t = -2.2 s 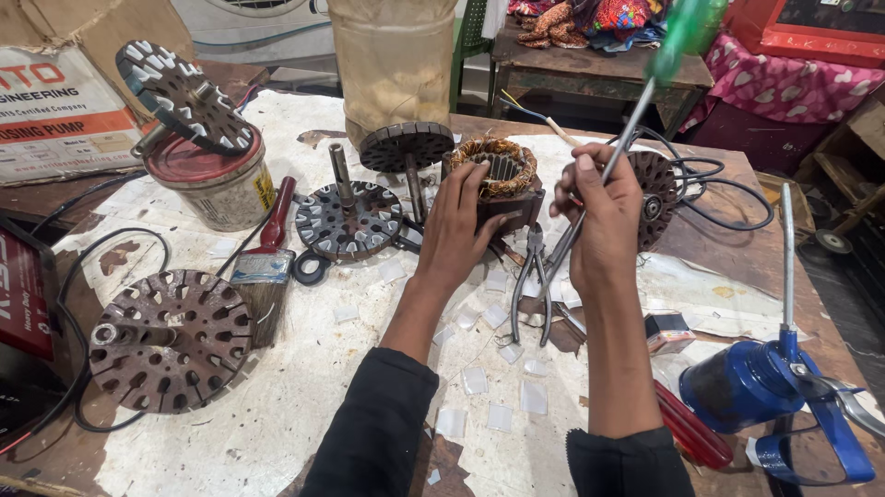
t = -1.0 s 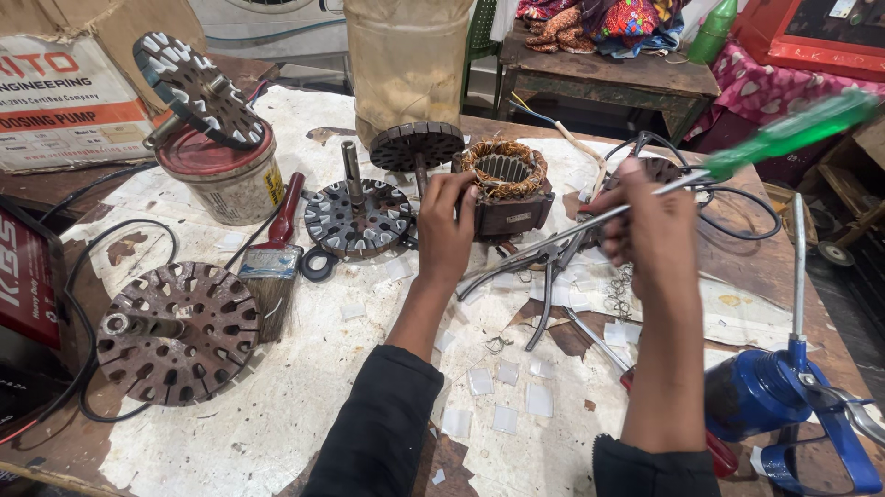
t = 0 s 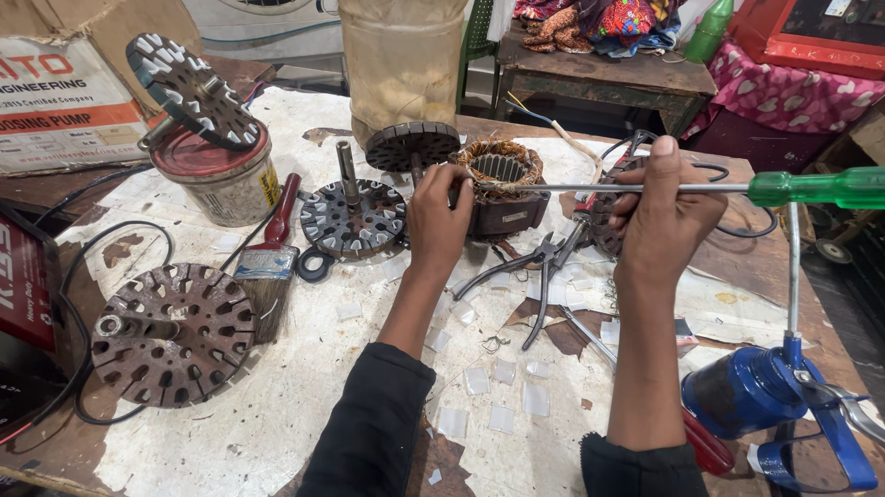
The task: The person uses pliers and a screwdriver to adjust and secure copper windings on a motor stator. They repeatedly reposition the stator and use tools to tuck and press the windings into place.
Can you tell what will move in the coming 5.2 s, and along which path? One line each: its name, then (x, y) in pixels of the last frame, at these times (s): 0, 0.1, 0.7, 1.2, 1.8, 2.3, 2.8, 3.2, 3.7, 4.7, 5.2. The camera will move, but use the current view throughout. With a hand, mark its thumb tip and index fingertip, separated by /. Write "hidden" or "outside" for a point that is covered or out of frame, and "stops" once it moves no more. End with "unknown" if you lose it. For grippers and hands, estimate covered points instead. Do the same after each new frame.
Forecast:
green-handled long screwdriver: (705, 188) (699, 189) (687, 203) (690, 209) (707, 217) (643, 227) (554, 316) stops
metal cutting pliers: (530, 272) (530, 272) (530, 272) (530, 272) (530, 272) (530, 272) (530, 272) (530, 272) (525, 272) (487, 248) (492, 229)
blue pump oil can: (744, 389) (744, 389) (744, 389) (744, 389) (754, 402) (758, 418) stops
right hand: (669, 144)/(633, 178) (663, 142)/(627, 178) (646, 158)/(614, 184) (652, 170)/(624, 195) (688, 178)/(670, 203) (626, 192)/(630, 233) (585, 241)/(599, 250) (528, 274)/(554, 296) (541, 285)/(555, 266) (487, 267)/(492, 244) (511, 245)/(494, 225)

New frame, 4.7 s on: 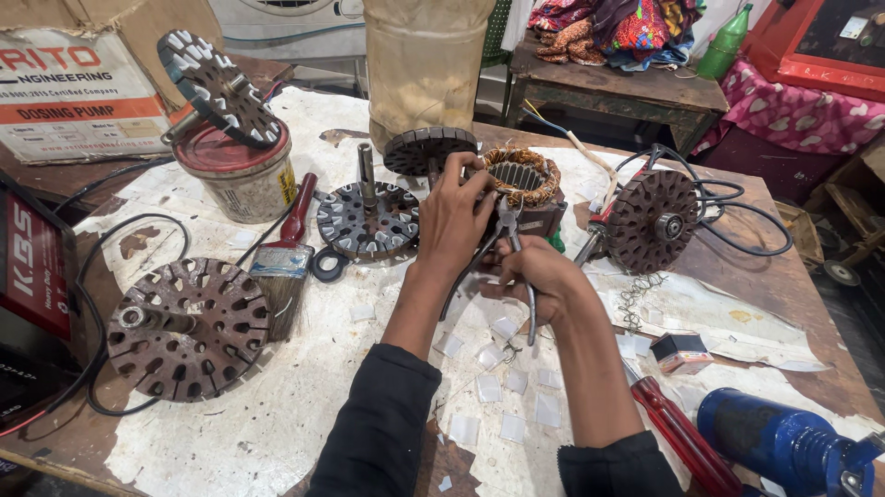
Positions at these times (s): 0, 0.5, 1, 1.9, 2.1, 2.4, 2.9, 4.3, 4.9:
metal cutting pliers: (502, 255) (511, 237) (539, 218) (521, 246) (520, 247) (515, 249) (518, 247) (523, 247) (528, 245)
left hand: (493, 195)/(486, 186) (493, 194)/(486, 185) (498, 189)/(485, 182) (488, 188)/(479, 189) (487, 187)/(480, 189) (485, 186)/(478, 187) (486, 185)/(479, 186) (486, 176)/(481, 176) (490, 186)/(482, 187)
right hand: (498, 274)/(503, 252) (523, 253)/(507, 233) (538, 247)/(534, 200) (526, 264)/(508, 256) (524, 259)/(500, 249) (513, 261)/(493, 252) (516, 256)/(503, 248) (526, 256)/(514, 253) (521, 254)/(509, 256)

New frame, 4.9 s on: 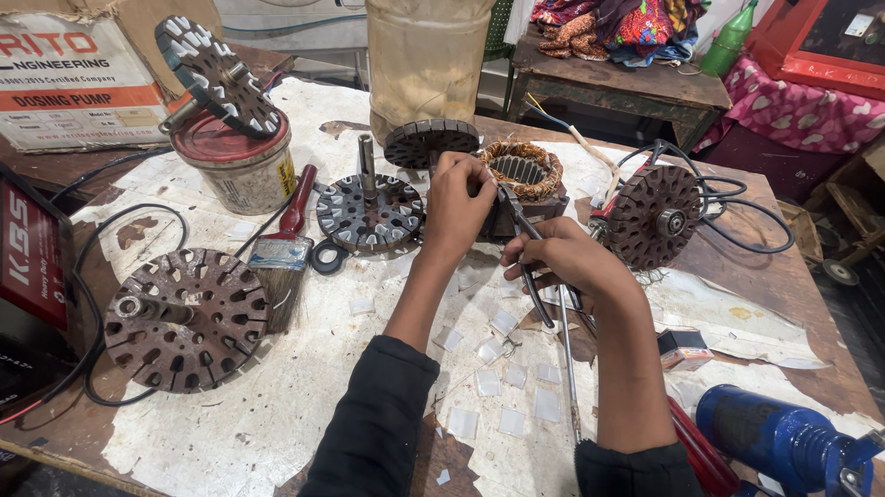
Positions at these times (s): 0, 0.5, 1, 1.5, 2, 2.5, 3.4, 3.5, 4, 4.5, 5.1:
metal cutting pliers: (528, 240) (524, 243) (518, 240) (516, 239) (512, 238) (521, 237) (511, 245) (509, 246) (522, 239) (482, 216) (560, 212)
left hand: (491, 180)/(483, 181) (491, 189)/(485, 184) (486, 183)/(481, 186) (486, 184)/(481, 177) (485, 178)/(482, 171) (489, 179)/(485, 176) (451, 155)/(466, 167) (450, 157)/(464, 169) (461, 177)/(463, 172) (477, 191)/(475, 175) (495, 187)/(483, 182)
right hand: (522, 249)/(510, 251) (523, 253)/(507, 252) (521, 248)/(506, 249) (516, 249)/(506, 239) (516, 241)/(496, 243) (519, 242)/(507, 248) (511, 252)/(512, 238) (507, 252)/(511, 237) (518, 244)/(516, 231) (483, 227)/(462, 219) (557, 228)/(533, 216)

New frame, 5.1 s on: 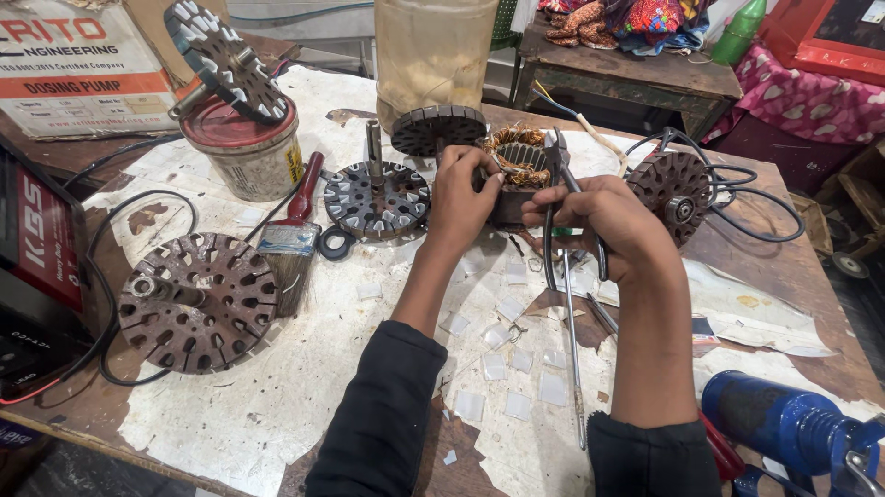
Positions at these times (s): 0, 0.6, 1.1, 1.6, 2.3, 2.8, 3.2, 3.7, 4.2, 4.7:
metal cutting pliers: (567, 200) (559, 215) (546, 232) (537, 235) (538, 231) (530, 235) (533, 239) (518, 231) (506, 219) (504, 214)
left hand: (502, 175)/(490, 170) (512, 186)/(499, 177) (502, 173)/(500, 170) (502, 170)/(498, 167) (497, 159)/(495, 160) (477, 156)/(472, 148) (479, 153)/(472, 146) (484, 151)/(491, 186) (474, 170)/(500, 204) (474, 188)/(511, 232)
right hand: (564, 216)/(540, 204) (553, 231)/(540, 232) (542, 244)/(527, 244) (536, 236)/(523, 240) (530, 227)/(528, 237) (514, 210)/(515, 233) (533, 200)/(537, 225) (495, 218)/(499, 229) (493, 201)/(493, 219) (489, 186)/(497, 217)

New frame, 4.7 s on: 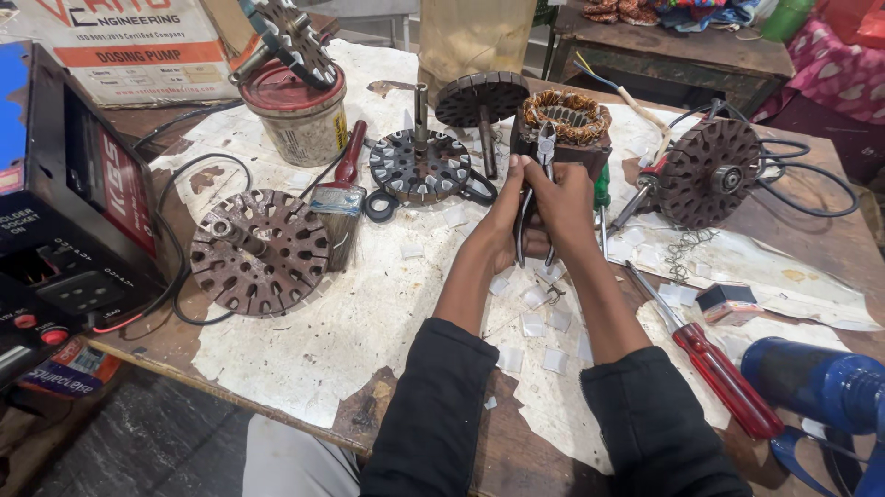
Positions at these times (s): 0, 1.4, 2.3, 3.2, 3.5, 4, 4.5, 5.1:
metal cutting pliers: (539, 186) (537, 146) (585, 161) (570, 197) stops
left hand: (510, 161)/(545, 207) (511, 157)/(534, 190) (518, 167)/(509, 162) (531, 137)/(530, 131) (524, 136)/(523, 134) (523, 143)/(522, 139) stops
right hand: (525, 158)/(532, 190) (519, 144)/(500, 169) (586, 190)/(575, 154) (575, 219)/(553, 206) (575, 220)/(552, 204) (565, 215)/(554, 204) stops

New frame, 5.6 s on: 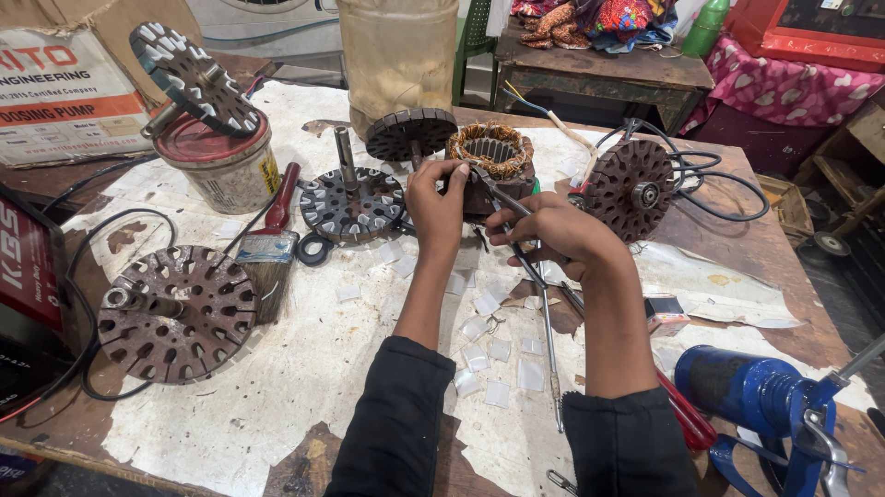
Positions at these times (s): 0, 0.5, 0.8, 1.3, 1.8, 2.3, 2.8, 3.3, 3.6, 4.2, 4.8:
metal cutting pliers: (509, 217) (509, 216) (508, 217) (507, 218) (504, 218) (505, 219) (520, 201) (507, 218) stops

